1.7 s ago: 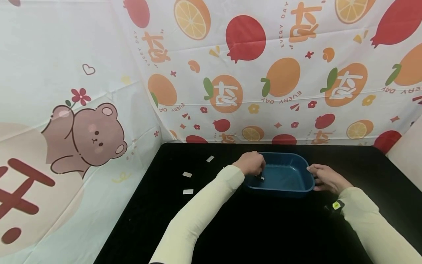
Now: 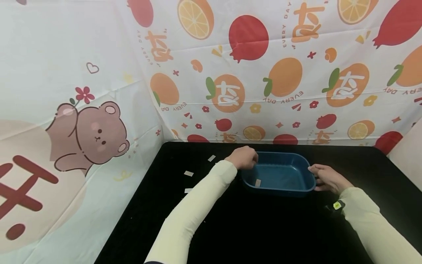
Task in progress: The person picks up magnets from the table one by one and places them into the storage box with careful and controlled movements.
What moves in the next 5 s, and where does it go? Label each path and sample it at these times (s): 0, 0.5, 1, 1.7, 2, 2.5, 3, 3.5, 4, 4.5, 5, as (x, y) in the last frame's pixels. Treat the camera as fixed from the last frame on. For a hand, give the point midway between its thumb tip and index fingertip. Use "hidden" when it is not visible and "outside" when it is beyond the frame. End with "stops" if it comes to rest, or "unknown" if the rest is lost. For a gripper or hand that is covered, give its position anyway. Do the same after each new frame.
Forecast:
left hand: (245, 163) (239, 158) (230, 156) (198, 157) (186, 160) (192, 159) (198, 159) stops

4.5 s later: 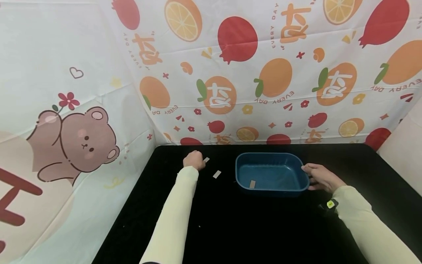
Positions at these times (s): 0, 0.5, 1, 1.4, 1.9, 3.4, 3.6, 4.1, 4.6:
small silver rectangular magnet: (206, 160) (206, 160) (207, 159) (207, 159) (207, 160) (213, 150) (213, 150) (217, 150) (221, 149)
left hand: (191, 165) (192, 165) (194, 165) (194, 164) (193, 165) (199, 153) (199, 152) (203, 154) (207, 152)

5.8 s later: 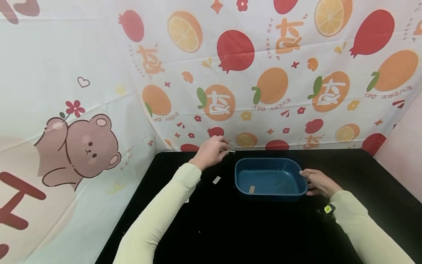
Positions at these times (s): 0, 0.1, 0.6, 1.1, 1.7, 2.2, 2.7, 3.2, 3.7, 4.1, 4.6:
small silver rectangular magnet: (231, 152) (233, 152) (241, 156) (246, 161) (250, 166) (252, 169) (255, 172) (253, 174) (254, 177) (254, 179) (254, 181)
left hand: (218, 153) (219, 153) (227, 157) (232, 161) (236, 165) (240, 168) (243, 171) (243, 173) (243, 175) unknown

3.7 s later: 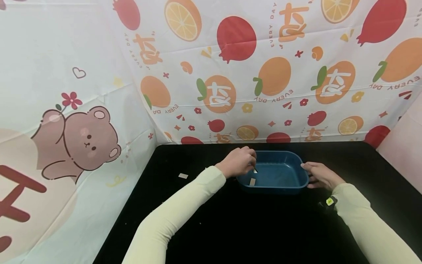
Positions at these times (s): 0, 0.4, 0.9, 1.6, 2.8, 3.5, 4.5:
small silver rectangular magnet: (255, 171) (254, 172) (254, 175) (253, 178) stops

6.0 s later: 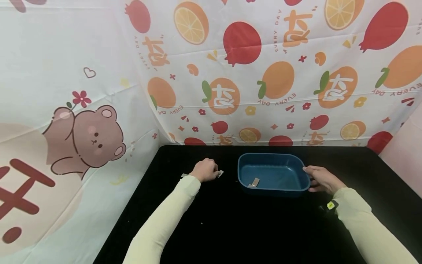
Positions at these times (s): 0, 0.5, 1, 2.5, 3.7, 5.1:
small silver rectangular magnet: (220, 173) (220, 173) (220, 172) (220, 172) (224, 169) (223, 157)
left hand: (207, 174) (206, 175) (206, 176) (207, 175) (210, 172) (209, 161)

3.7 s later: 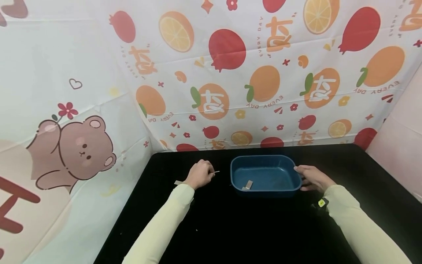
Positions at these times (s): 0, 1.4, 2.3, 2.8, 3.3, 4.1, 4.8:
small silver rectangular magnet: (216, 172) (215, 161) (220, 153) (225, 152) (228, 153) stops
left hand: (203, 175) (202, 165) (208, 156) (212, 155) (216, 155) stops

